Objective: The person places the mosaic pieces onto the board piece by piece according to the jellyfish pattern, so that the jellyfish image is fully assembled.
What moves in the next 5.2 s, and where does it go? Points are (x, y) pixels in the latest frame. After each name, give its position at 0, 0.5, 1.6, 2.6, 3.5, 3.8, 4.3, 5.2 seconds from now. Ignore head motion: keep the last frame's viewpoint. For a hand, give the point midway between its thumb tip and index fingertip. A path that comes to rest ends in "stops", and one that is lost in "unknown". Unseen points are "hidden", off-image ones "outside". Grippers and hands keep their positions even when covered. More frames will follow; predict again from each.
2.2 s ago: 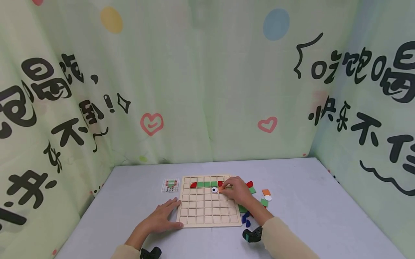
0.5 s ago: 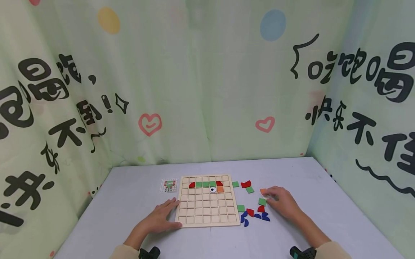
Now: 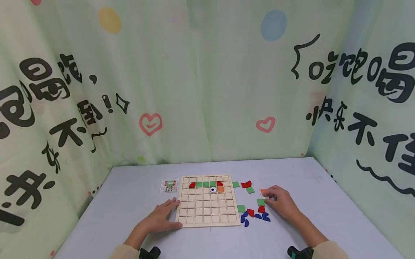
white round eye piece: (267, 197) (262, 195) (249, 194) (245, 197) (244, 198) (240, 195) (229, 192) (216, 191)
right hand: (267, 196) (263, 194) (251, 192) (249, 197) (247, 195) (244, 193) (233, 191) (221, 190)

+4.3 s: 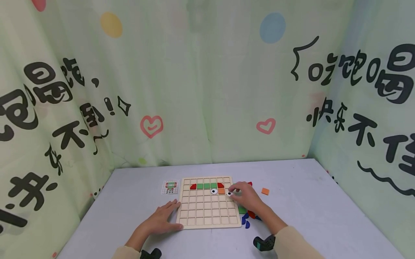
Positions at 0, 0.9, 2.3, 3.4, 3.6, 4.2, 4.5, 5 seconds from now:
white round eye piece: (230, 194) (216, 192) (201, 192) stops
right hand: (234, 192) (222, 191) (207, 191) (208, 190) (211, 190) (229, 189) (239, 189) (260, 189)

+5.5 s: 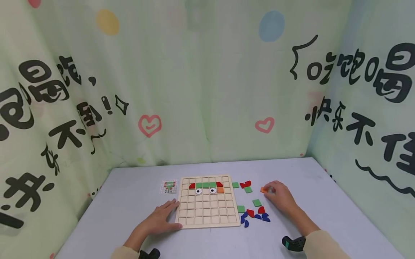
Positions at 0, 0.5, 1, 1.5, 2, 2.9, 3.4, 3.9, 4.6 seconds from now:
orange square tile: (263, 190) (262, 191) (251, 190) (240, 189) (232, 188) (221, 189) (215, 191) (206, 191) (200, 191)
right hand: (268, 190) (266, 190) (257, 189) (244, 188) (236, 188) (226, 189) (219, 189) (212, 190) (206, 190)

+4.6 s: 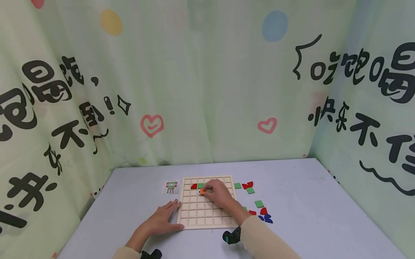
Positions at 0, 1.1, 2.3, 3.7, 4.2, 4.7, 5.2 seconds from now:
orange square tile: (202, 191) (194, 192) stops
red quarter-circle tile: (250, 184) (250, 184) (250, 184) (250, 184) (249, 186) (247, 190) (246, 192)
red quarter-circle tile: (245, 186) (245, 186) (245, 186) (245, 186) (243, 188) (242, 193) (242, 194)
right hand: (208, 190) (201, 191) (218, 190) (256, 182) (252, 184) (249, 189) (249, 191)

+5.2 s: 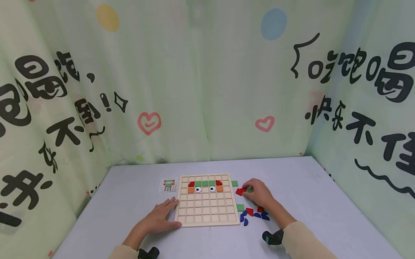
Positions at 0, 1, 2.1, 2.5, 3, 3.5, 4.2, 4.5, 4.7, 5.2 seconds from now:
red quarter-circle tile: (244, 190) (230, 192) (220, 194) stops
green square tile: (249, 191) (249, 191) (249, 191) (249, 191) (250, 191) (251, 192) (250, 193) (247, 193) (245, 193) (238, 192)
right hand: (247, 189) (234, 192) (224, 194) (227, 194) (238, 191) (251, 191) (253, 192) (251, 191) (249, 191) (242, 192)

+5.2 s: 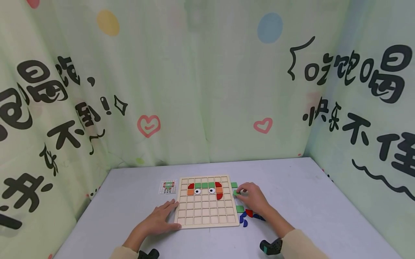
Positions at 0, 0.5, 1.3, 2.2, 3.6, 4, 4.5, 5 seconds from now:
green square tile: (237, 194) (228, 194) (215, 197) stops
right hand: (241, 193) (233, 193) (221, 196) (218, 197) (240, 195) (248, 197) (254, 201) (254, 200)

